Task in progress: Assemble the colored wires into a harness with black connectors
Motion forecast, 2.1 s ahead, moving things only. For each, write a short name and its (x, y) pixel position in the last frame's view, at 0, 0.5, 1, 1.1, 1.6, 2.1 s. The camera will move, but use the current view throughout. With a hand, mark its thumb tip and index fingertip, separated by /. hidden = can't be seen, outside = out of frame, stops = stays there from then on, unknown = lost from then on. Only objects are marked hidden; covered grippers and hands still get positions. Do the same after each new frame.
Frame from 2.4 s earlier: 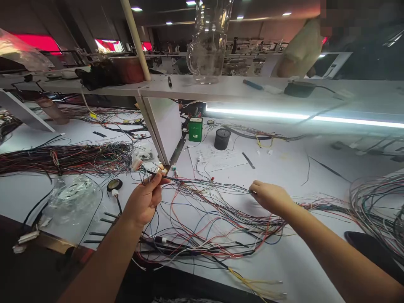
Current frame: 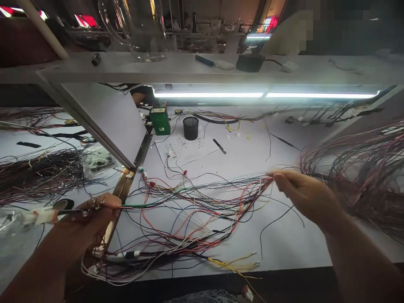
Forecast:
bundle of colored wires: (196, 200) (190, 205) (181, 211) (179, 213) (187, 203) (180, 209)
right hand: (275, 176)/(266, 175) (225, 140)/(221, 139) (207, 230)/(201, 230) (204, 226)/(197, 214) (182, 233)/(170, 223) (197, 222)/(190, 220)

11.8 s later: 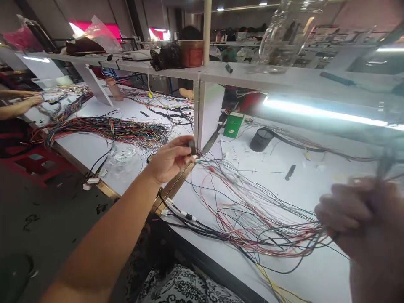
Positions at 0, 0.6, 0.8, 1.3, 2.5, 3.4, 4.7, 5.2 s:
bundle of colored wires: (271, 231) (246, 228) (227, 226) (229, 214) (240, 210) (235, 208) (239, 206) (242, 211)
black plastic connector: (191, 147) (196, 200) (186, 194) (170, 200) (184, 179) (219, 170) hidden hidden
left hand: (192, 151)/(194, 140) (180, 192)/(194, 191) (172, 188)/(185, 188) (177, 201)/(179, 199) (188, 181)/(183, 178) (225, 172)/(224, 167) (207, 166)/(210, 168) (216, 177)/(215, 175)
right hand: (367, 181)/(353, 196) (185, 230)/(182, 233) (219, 180)/(217, 187) (226, 166)/(221, 159) (239, 169)/(237, 171) (226, 180)/(230, 175) unknown

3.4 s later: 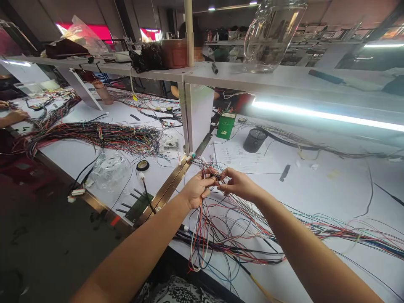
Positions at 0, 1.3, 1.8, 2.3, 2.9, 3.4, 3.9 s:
bundle of colored wires: (227, 217) (231, 213) (236, 218) (234, 222) (238, 224) (231, 223) (236, 231)
black plastic connector: (209, 176) hidden hidden outside (396, 185) (376, 169) (308, 180)
left hand: (216, 178)/(214, 172) (198, 171)/(201, 173) (208, 182)/(207, 180) (207, 184)/(203, 184) (209, 180)/(209, 182) (193, 172)/(195, 176) (165, 166)/(164, 175)

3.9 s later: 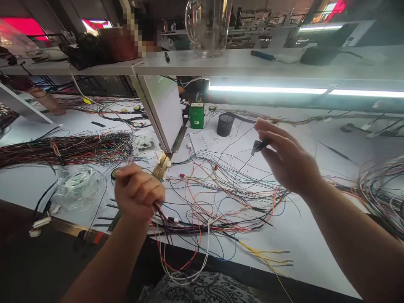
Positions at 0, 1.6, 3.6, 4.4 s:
bundle of colored wires: (211, 206) (203, 211) (201, 220) (194, 220)
black plastic connector: (259, 146) (220, 190) hidden hidden
left hand: (131, 165)/(129, 174) (165, 171)/(175, 177) (142, 197)/(165, 197) (153, 233)/(165, 259)
right hand: (269, 143)/(262, 128) (240, 192)/(216, 183) unknown

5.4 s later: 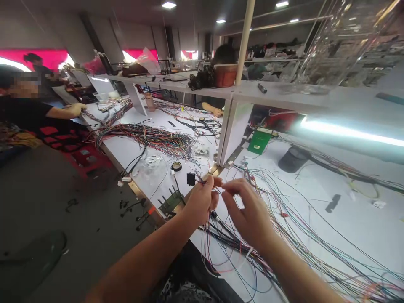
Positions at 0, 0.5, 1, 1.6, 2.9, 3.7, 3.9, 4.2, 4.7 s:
bundle of colored wires: (243, 248) (240, 243) (259, 244) (254, 205) (241, 195) (240, 199) stops
black plastic connector: (191, 179) (217, 181) (214, 173) (211, 165) (223, 172) (221, 172) (221, 173) (221, 173) hidden
left hand: (213, 175)/(222, 182) (226, 175)/(233, 179) unknown
right hand: (224, 193)/(220, 189) (224, 186)/(221, 187) (227, 193)/(229, 200) (247, 156)/(245, 162) (233, 169)/(232, 171) (228, 171)/(227, 174) stops

